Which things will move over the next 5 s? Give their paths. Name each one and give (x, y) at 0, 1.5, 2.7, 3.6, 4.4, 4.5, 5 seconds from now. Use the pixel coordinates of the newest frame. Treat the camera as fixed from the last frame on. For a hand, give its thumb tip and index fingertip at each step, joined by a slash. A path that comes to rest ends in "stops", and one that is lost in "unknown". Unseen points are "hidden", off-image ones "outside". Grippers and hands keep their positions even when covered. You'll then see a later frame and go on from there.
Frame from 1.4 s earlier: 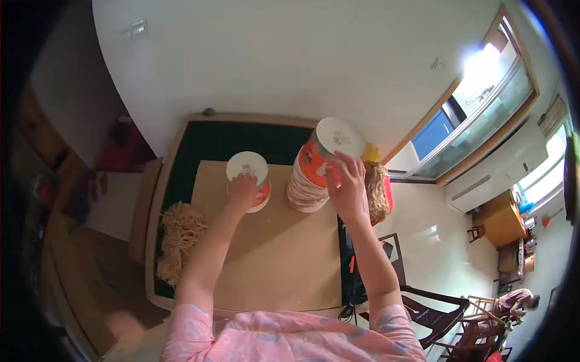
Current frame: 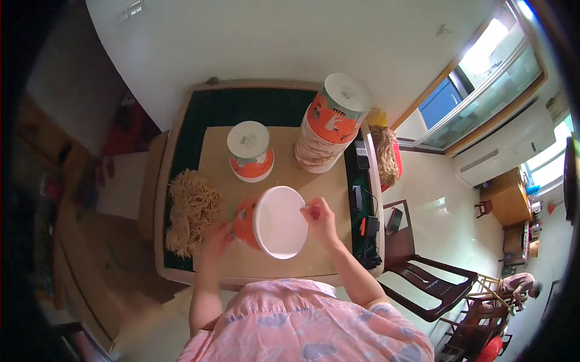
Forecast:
orange paper bucket with white interior: (258, 223) (247, 230) (247, 230) (247, 230) (254, 221) (259, 231) (256, 239)
orange paper bucket with white interior: (280, 223) (273, 232) (323, 204) stops
beige twine strand: hidden hidden hidden (271, 271) (306, 232) (294, 229) (293, 244)
left hand: (229, 226)/(233, 220) (224, 222)/(222, 220) (189, 204)/(189, 205) (269, 274)/(267, 272) (265, 235)/(263, 233) (259, 236)/(257, 234) (263, 244)/(263, 237)
right hand: (303, 210)/(307, 207) (301, 218)/(303, 211) (359, 208)/(364, 201) (275, 260)/(269, 263) (306, 242)/(302, 244) (295, 240)/(291, 243) (278, 238)/(274, 236)

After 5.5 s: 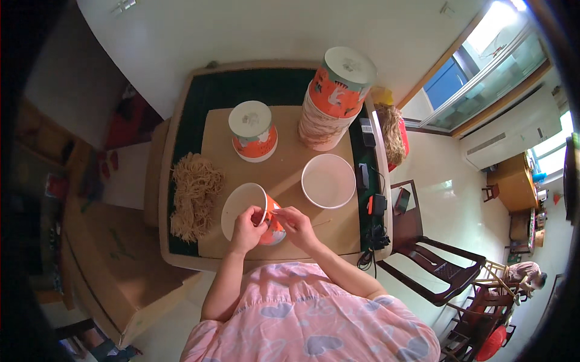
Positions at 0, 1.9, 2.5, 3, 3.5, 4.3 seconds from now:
orange paper bucket with white interior: (254, 214) (255, 208) (255, 210) (263, 210) (261, 216) (250, 202)
beige twine strand: (295, 217) (289, 221) (290, 222) (292, 222) (291, 219) (282, 210)
left hand: (268, 222)/(264, 215) (269, 227)/(271, 214) (275, 226)/(278, 216) (287, 222)/(287, 223) (286, 219)/(283, 217) (267, 215)/(269, 204)
right hand: (279, 218)/(275, 214) (279, 225)/(276, 221) (282, 223)/(278, 221) (294, 223)/(291, 224) (298, 221)/(295, 220) (282, 210)/(284, 206)

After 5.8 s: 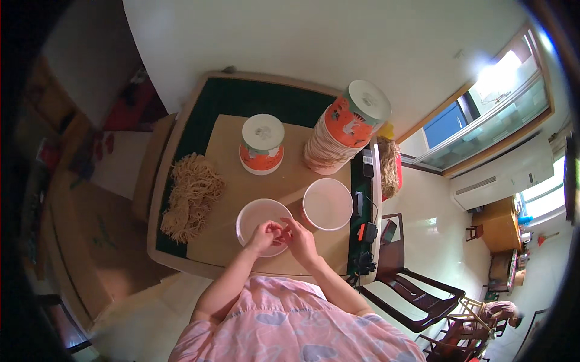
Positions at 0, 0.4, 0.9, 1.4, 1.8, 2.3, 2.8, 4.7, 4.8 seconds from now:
beige twine strand: (281, 233) (282, 230) (288, 233) (289, 238) (293, 233) (289, 234) (286, 234) (278, 233) (277, 234)
right hand: (288, 234)/(284, 220) (288, 233)/(287, 222) (294, 235)/(296, 232) (291, 242)/(292, 238) (295, 236)/(297, 235) (292, 236)/(291, 233) (289, 237)/(288, 234) (283, 236)/(284, 232) (282, 237)/(282, 232)

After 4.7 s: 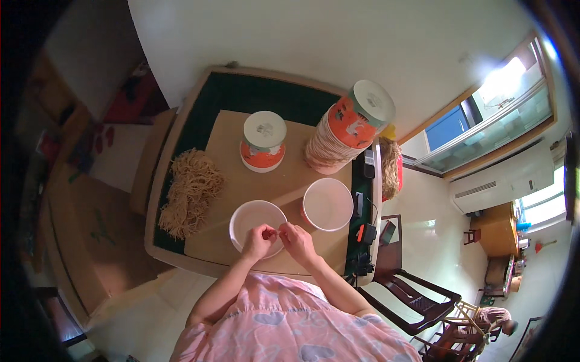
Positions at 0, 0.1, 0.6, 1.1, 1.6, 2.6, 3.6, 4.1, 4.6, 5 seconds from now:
orange paper bucket with white interior: (258, 228) (258, 228) (258, 228) (258, 228) (258, 228) (259, 228) (263, 202) stops
beige twine strand: hidden hidden hidden hidden hidden hidden (247, 237) (238, 223) (256, 229) (255, 235)
left hand: (275, 234)/(275, 232) (273, 233)/(275, 232) (273, 227)/(276, 232) (273, 233)/(273, 233) (273, 233)/(273, 233) (286, 240)/(283, 247) (235, 220)/(241, 212) (219, 214)/(223, 197) (244, 227)/(251, 209) (237, 222)/(242, 207)
right hand: (283, 235)/(283, 231) (281, 236)/(282, 231) (281, 236)/(281, 233) (283, 235)/(283, 233) (283, 236)/(283, 234) (288, 241)/(287, 237) (269, 194)/(264, 188) (233, 211)/(229, 197) (265, 250)/(259, 247) (313, 232)/(309, 221)

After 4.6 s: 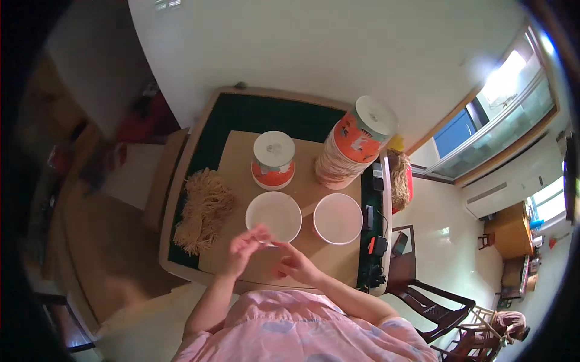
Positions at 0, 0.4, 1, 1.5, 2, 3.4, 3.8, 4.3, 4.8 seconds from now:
orange paper bucket with white interior: (274, 218) (274, 218) (265, 222) (270, 225) (256, 213) (257, 202) (256, 205) (261, 204) (264, 204)
beige twine strand: (267, 244) (266, 250) (265, 257) (266, 245) (263, 247) (257, 250) (276, 247) (269, 246) (266, 246)
left hand: (256, 242)/(263, 226) (249, 238)/(254, 224) (271, 227)/(269, 224) (277, 234)/(278, 226) (268, 227)/(267, 221) (271, 225)/(271, 218) (271, 229)/(272, 221) (274, 231)/(275, 221) (276, 229)/(276, 222)
right hand: (276, 264)/(271, 261) (322, 246)/(319, 236) (281, 270)/(277, 257) (288, 237)/(287, 234) (285, 261)/(284, 260) (283, 250)/(275, 245) (304, 228)/(300, 221) (292, 230)/(289, 225) (293, 231)/(292, 230)

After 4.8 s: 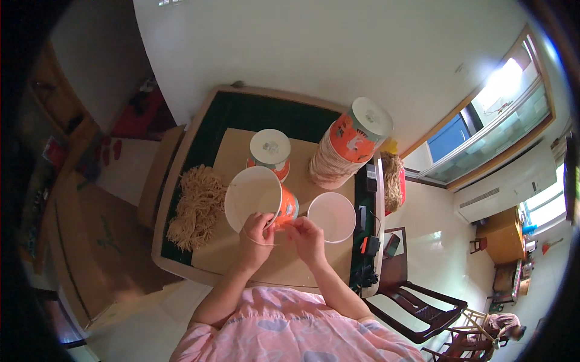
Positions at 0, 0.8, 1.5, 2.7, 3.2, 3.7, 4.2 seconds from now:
orange paper bucket with white interior: (260, 200) (262, 207) (267, 235) (265, 241) stops
beige twine strand: (234, 186) (238, 193) (244, 231) (241, 240) stops
beige twine strand: (261, 243) (265, 244) (288, 247) (273, 244) (279, 247) (288, 240) (288, 249)
left hand: (272, 226)/(272, 218) (276, 234)/(280, 222) (288, 246)/(288, 245) (278, 244)/(278, 242) (273, 260)/(273, 256) (288, 246)/(285, 241) (283, 251)/(282, 250)
right hand: (288, 228)/(287, 227) (287, 231)/(288, 229) (298, 248)/(298, 245) (286, 244)/(285, 240) (287, 245)/(286, 242) (293, 240)/(291, 235) (290, 257)/(290, 251)

